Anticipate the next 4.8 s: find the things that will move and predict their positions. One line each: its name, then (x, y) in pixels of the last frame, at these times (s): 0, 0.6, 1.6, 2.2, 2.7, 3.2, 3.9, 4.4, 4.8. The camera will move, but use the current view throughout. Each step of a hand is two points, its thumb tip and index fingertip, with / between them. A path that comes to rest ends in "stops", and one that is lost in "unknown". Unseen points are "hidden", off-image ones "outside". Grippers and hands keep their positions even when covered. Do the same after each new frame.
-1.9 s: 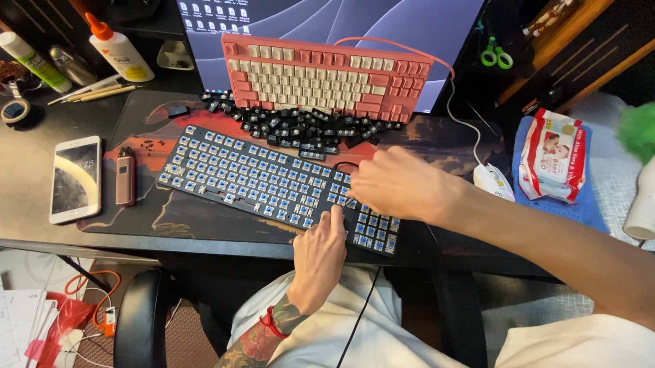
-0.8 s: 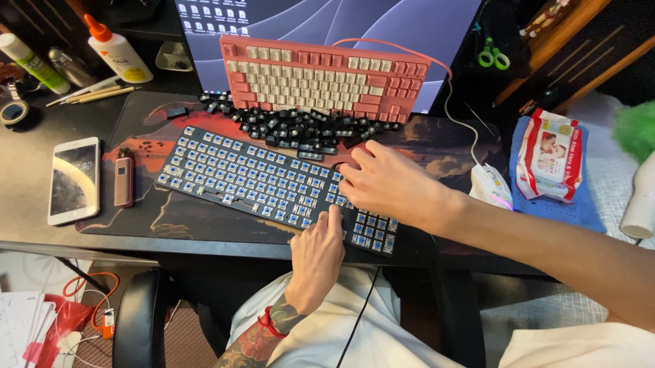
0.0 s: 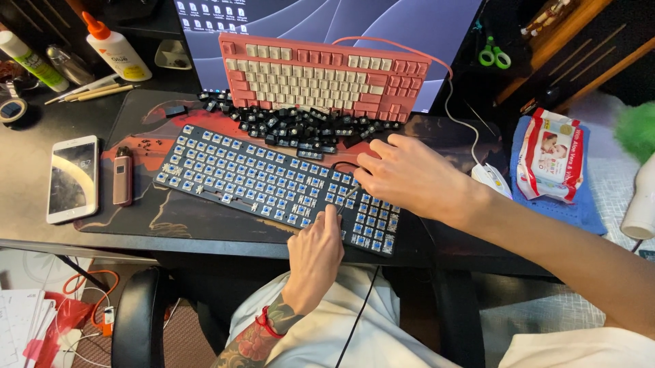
black-handled screwdriver: (355, 190) (355, 191) (354, 194) (353, 194) (353, 194) (352, 189) (351, 182) (354, 174) (351, 180)
left hand: (336, 219)/(332, 228) (338, 221)/(332, 226) (331, 226)/(332, 217) (331, 228)/(333, 218) (327, 234)/(335, 212) (324, 234)/(333, 220) stops
right hand: (395, 178)/(376, 179) (392, 177)/(378, 182) (390, 183)/(372, 184) (382, 183)/(368, 183) (375, 179)/(369, 184) (367, 178)/(352, 176) (350, 193)/(333, 174) (357, 181)/(350, 167) (363, 185)/(346, 169)

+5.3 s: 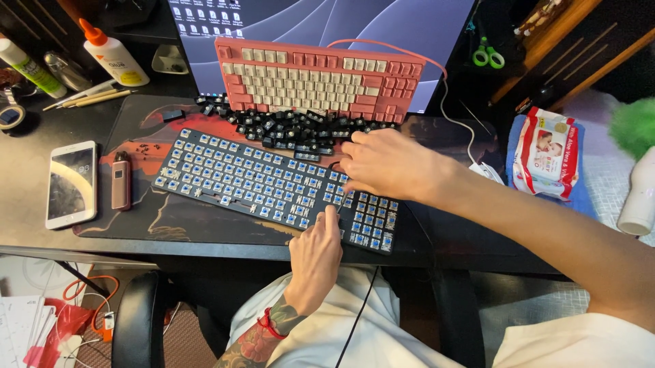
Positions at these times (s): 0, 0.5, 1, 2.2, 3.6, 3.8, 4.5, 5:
black-handled screwdriver: (346, 192) (348, 189) (360, 184) (420, 141) (432, 153) stops
silver tweezers: hidden hidden (285, 228) (157, 127) hidden hidden hidden hidden
left hand: (321, 236)/(331, 226) (322, 235)/(331, 227) (326, 231)/(332, 212) (158, 150)/(142, 136) (220, 154)/(206, 158) (246, 138)/(237, 126) (291, 118)/(281, 91) (294, 109)/(284, 82)
right hand: (347, 194)/(355, 168) (357, 187)/(357, 175) (366, 180)/(374, 169) (423, 144)/(426, 141) (363, 159)/(363, 135) (325, 137)/(326, 107) (328, 115)/(341, 84) (318, 118)/(329, 111)

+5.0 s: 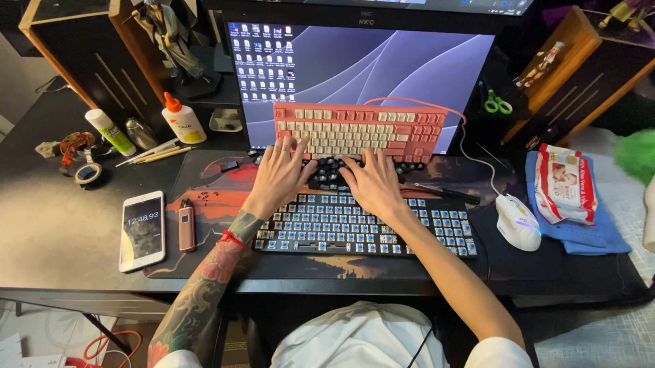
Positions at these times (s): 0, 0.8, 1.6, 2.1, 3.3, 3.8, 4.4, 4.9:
left hand: (317, 162)/(307, 139) (320, 167)/(314, 145) (321, 169)/(316, 146) (322, 169)/(315, 145) (324, 171)/(319, 154) (325, 170)/(319, 149) stops
right hand: (339, 168)/(347, 161) (329, 166)/(331, 156) (330, 160)/(330, 136) (344, 165)/(349, 158) (344, 169)/(350, 143) (340, 168)/(348, 157) (350, 169)/(360, 156) (352, 166)/(365, 151)

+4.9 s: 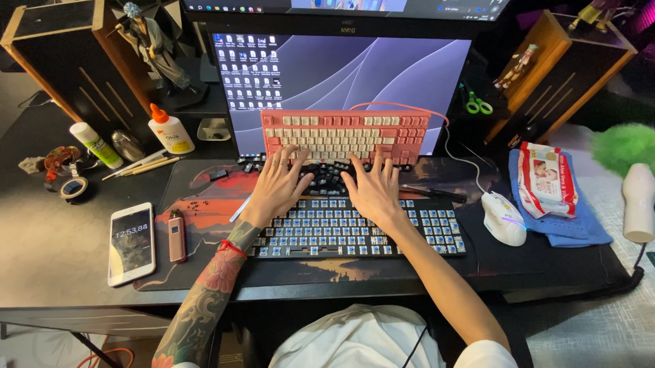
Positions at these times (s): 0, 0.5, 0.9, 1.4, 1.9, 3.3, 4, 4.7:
left hand: (313, 176)/(307, 153) (318, 173)/(318, 153) (313, 174)/(315, 153) (312, 174)/(311, 152) (311, 177)/(304, 152) (310, 177)/(301, 153) (310, 177)/(302, 155) (284, 272)/(276, 198)
right hand: (342, 171)/(353, 156) (327, 172)/(334, 158) (331, 173)/(341, 149) (327, 175)/(335, 158) (327, 176)/(338, 160) (312, 173)/(320, 167) (347, 173)/(355, 152) (383, 276)/(365, 206)

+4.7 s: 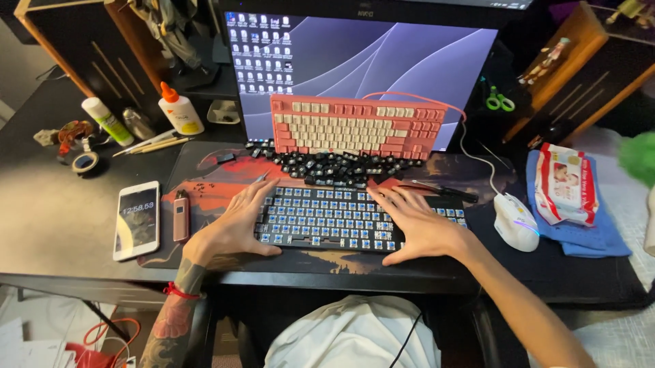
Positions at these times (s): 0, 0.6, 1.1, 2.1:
left hand: (281, 254)/(279, 180) (268, 264)/(253, 179) (268, 263)/(257, 182) (268, 263)/(259, 180)
right hand: (380, 266)/(368, 194) (391, 262)/(365, 190) (391, 259)/(372, 195) (447, 268)/(420, 186)

